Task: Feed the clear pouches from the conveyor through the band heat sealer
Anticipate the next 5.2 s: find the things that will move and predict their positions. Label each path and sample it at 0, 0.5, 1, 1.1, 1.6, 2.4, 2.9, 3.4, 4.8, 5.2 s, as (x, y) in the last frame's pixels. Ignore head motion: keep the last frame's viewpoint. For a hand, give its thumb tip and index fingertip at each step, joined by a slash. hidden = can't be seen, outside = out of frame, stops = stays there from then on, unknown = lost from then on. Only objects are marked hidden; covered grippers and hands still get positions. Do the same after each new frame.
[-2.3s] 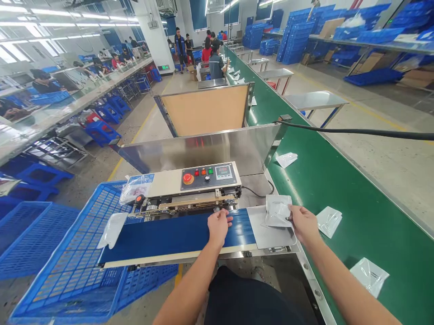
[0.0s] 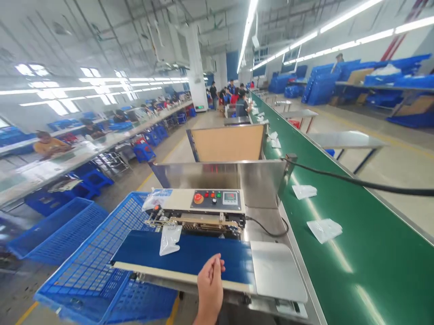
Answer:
clear plastic pouch: hidden hidden (262, 269) (262, 270) (250, 249) (201, 241) (201, 241) (201, 241) hidden hidden
clear plastic pouch: (325, 261) (325, 261) (325, 261) (325, 261) (325, 261) (238, 272) (244, 255) (245, 242) (166, 235) (166, 235)
clear plastic pouch: (325, 230) (325, 230) (325, 230) (325, 230) (325, 230) (325, 230) (325, 230) (325, 230) (346, 273) (262, 261)

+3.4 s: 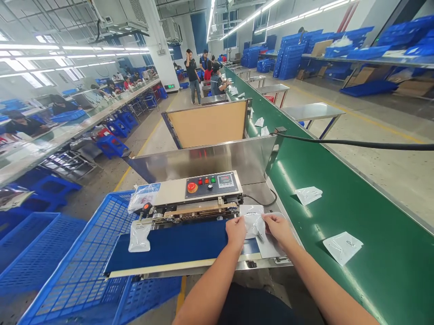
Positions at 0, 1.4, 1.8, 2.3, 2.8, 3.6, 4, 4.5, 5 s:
clear plastic pouch: (252, 222) (183, 252) (183, 252) (183, 252) hidden hidden hidden hidden hidden
clear plastic pouch: (342, 246) (346, 229) (275, 237) (269, 240) (270, 244) (262, 238) (250, 224) (217, 228) (184, 230)
clear plastic pouch: (309, 195) (309, 195) (309, 195) (309, 195) (309, 195) (309, 195) (309, 195) (309, 195) (385, 299)
left hand: (245, 214)/(247, 223) (236, 238)/(237, 233) (265, 244)/(259, 225) (248, 244)/(257, 232) (256, 244)/(261, 235) (255, 222)/(256, 233) (244, 213)/(244, 221) (209, 220)/(211, 224) (199, 236)/(199, 234)
right hand: (260, 215)/(263, 222) (330, 227)/(329, 230) (276, 246)/(273, 245) (283, 249)/(269, 239) (280, 246)/(273, 243) (271, 225)/(273, 232) (257, 214)/(258, 219) (261, 219)/(261, 223) (386, 276)/(385, 286)

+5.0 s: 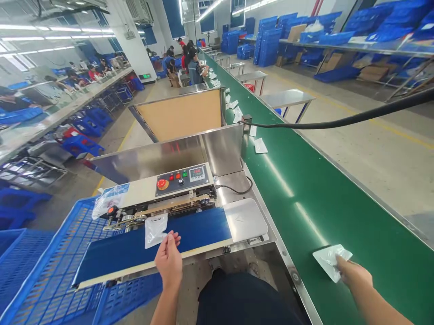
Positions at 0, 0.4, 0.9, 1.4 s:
clear plastic pouch: (331, 260) (283, 215) (190, 245) (183, 218)
left hand: (171, 234)/(173, 231) (220, 225)/(222, 221) (220, 220)/(225, 229) (212, 207)/(216, 214)
right hand: (336, 240)/(336, 249) (286, 213)/(291, 217) (232, 222)/(234, 226) (222, 203)/(228, 208)

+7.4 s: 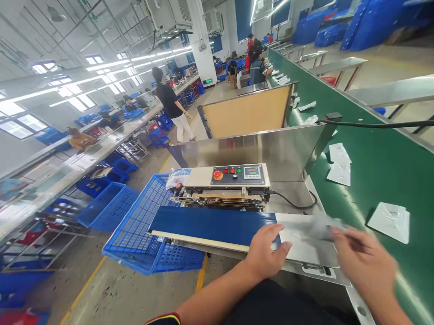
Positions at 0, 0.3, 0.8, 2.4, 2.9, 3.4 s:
clear plastic pouch: (321, 227) (285, 236) (284, 231) (203, 208) stops
clear plastic pouch: (390, 221) (390, 221) (390, 221) (422, 274) (301, 212) (278, 222)
left hand: (289, 244)/(286, 230) (279, 231)/(282, 232) (283, 226)/(285, 236) (226, 218)/(225, 219) (287, 224)/(289, 216) (272, 218)/(273, 231)
right hand: (320, 229)/(325, 231) (294, 234)/(291, 228) (291, 226)/(289, 228) (417, 253)/(429, 264) (309, 220)/(312, 227) (291, 219)/(292, 226)

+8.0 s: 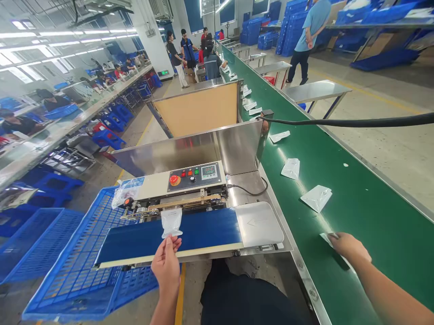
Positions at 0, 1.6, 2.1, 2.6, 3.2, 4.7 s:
clear plastic pouch: hidden (212, 220) (180, 226) (180, 226) (180, 226) hidden
clear plastic pouch: (317, 198) (317, 198) (312, 211) (308, 222) (248, 240) (162, 227)
clear plastic pouch: (291, 169) (291, 169) (291, 169) (291, 169) (291, 169) (312, 225)
left hand: (170, 237)/(171, 235) (206, 210)/(210, 217) (162, 245)/(166, 241) (204, 234)/(207, 230) (244, 224)/(248, 236) (191, 235)/(195, 232)

